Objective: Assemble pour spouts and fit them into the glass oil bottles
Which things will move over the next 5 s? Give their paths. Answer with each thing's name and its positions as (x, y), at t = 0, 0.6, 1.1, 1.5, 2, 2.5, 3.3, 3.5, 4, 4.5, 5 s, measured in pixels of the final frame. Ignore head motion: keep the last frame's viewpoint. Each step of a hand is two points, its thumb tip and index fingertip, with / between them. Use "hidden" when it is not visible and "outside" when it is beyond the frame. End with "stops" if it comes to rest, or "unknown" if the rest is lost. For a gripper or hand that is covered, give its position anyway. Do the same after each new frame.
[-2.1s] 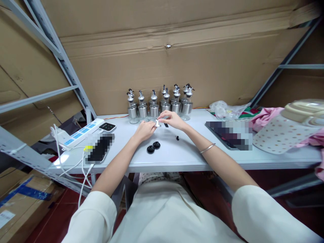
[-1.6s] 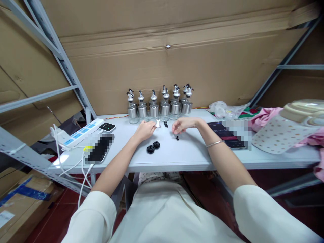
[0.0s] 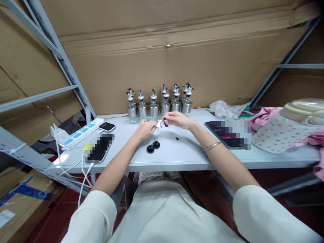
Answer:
silver pour spout body: (158, 124) (159, 124) (159, 124) (159, 123) (159, 123) (159, 124) (160, 119) (164, 116) (164, 117) (162, 119) (162, 118)
small black nozzle tip: (164, 118) (162, 120) (162, 120) (163, 120) (162, 120) (163, 121) (164, 116) (168, 112) (168, 112) stops
round black spout base: (156, 144) (156, 144) (156, 144) (156, 144) (156, 144) (156, 144) (156, 144) (156, 144) (156, 140) (157, 126) (158, 126)
left hand: (156, 126)/(155, 130) (156, 126)/(155, 130) (156, 126)/(156, 130) (156, 126)/(156, 130) (155, 125)/(155, 129) (155, 126)/(156, 129) (159, 129)/(156, 130) (164, 140)/(159, 138) (163, 134)/(156, 137) (155, 118)/(154, 125) (156, 119)/(155, 126)
right hand: (164, 117)/(163, 119) (163, 118)/(162, 120) (163, 119)/(162, 120) (162, 117)/(160, 119) (162, 119)/(157, 120) (162, 120)/(159, 121) (164, 115)/(161, 117) (168, 111)/(165, 112) (167, 112)/(164, 114) (165, 113)/(164, 117) (166, 112)/(162, 115)

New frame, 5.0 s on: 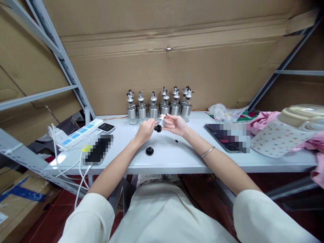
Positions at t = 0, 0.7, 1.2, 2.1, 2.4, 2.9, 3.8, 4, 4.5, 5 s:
round black spout base: (158, 128) (163, 126) (163, 127) (162, 126) stops
left hand: (156, 121)/(154, 128) (158, 126)/(162, 125) (160, 128)/(163, 127) (160, 129)/(161, 127) (159, 127)/(158, 125) (159, 126)/(159, 120) (159, 128)/(162, 120) stops
right hand: (165, 115)/(162, 117) (170, 112)/(168, 113) (169, 113)/(166, 114) (169, 111)/(167, 111) (170, 111)/(169, 113) (166, 114)/(164, 116) (165, 115)/(163, 118) stops

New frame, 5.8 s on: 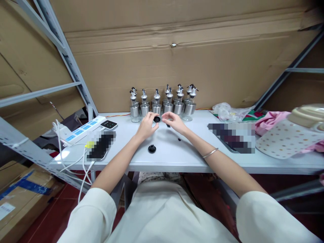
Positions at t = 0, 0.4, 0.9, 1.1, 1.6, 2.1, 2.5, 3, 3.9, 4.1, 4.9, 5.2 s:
left hand: (157, 124)/(159, 116) (159, 125)/(161, 116) (158, 124)/(156, 125) (158, 124)/(156, 126) (159, 127)/(156, 132) (159, 127)/(154, 132) (158, 128)/(154, 132) (159, 128)/(155, 132) (158, 124)/(155, 129) (158, 122)/(158, 121) (162, 125)/(163, 118) (161, 124)/(163, 119)
right hand: (162, 120)/(163, 118) (161, 122)/(161, 120) (161, 124)/(160, 121) (161, 125)/(160, 122) (163, 127)/(160, 124) (163, 127)/(162, 124) (162, 128)/(162, 124) (163, 128)/(163, 125) (162, 125)/(163, 121) (162, 123)/(163, 118) stops

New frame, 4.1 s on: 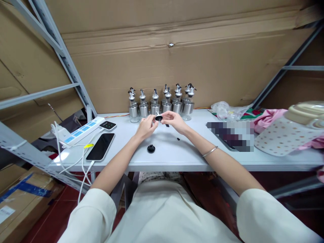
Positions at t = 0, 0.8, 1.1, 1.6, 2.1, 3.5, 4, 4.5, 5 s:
black spout lever: (168, 126) (168, 126) (168, 126) (168, 126) (169, 126) (165, 115) (164, 116) stops
right hand: (161, 123)/(162, 118) (162, 119)/(162, 118) (161, 120)/(162, 119) (169, 122)/(167, 123) (172, 127)/(173, 127) (165, 115)/(165, 116) stops

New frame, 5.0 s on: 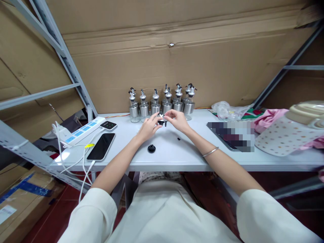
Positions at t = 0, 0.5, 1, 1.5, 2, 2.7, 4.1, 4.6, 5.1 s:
silver pour spout body: (161, 118) (163, 121) (162, 123) (163, 124) (165, 125) (166, 127) (166, 128) (167, 127) hidden
round black spout base: (161, 123) (163, 125) (162, 127) (163, 127) (167, 127) (168, 129) (168, 129) (170, 129) hidden
black spout lever: (162, 115) (162, 117) (162, 117) (162, 119) (162, 121) (162, 122) (162, 123) (165, 123) hidden
left hand: (161, 126)/(162, 120) (162, 129)/(163, 123) (161, 129)/(160, 126) (163, 128)/(161, 122) (159, 121)/(160, 121) (161, 124)/(161, 123) (163, 124)/(160, 125) (163, 123)/(162, 126) (154, 116)/(155, 107)
right hand: (164, 117)/(165, 117) (164, 114)/(165, 118) (163, 117)/(160, 121) (162, 117)/(161, 123) (162, 119)/(161, 124) (160, 119)/(162, 126) (161, 121)/(164, 124) (159, 120)/(162, 126) (155, 102)/(157, 105)

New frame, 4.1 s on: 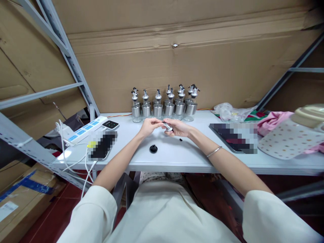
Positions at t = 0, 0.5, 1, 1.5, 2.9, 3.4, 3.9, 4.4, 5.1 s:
silver pour spout body: (169, 128) (170, 128) hidden hidden hidden hidden hidden hidden (170, 107)
round black spout base: (171, 130) (172, 129) hidden hidden (182, 17) (180, 106) (178, 118) (184, 100) (170, 112)
black spout lever: (165, 124) (167, 124) hidden hidden hidden hidden hidden hidden (169, 101)
glass oil bottle with steel sleeve: hidden hidden hidden hidden (164, 54) (169, 122) (167, 131) (167, 130) (165, 131)
left hand: (165, 125)/(162, 125) (166, 123)/(164, 126) (157, 116)/(158, 107) (150, 111)/(153, 108) (149, 110)/(149, 113) (166, 122)/(162, 114) (173, 136)/(168, 125) (172, 136)/(167, 126) (136, 134)/(127, 140)
right hand: (164, 121)/(167, 125) (162, 121)/(165, 126) (157, 102)/(160, 105) unknown

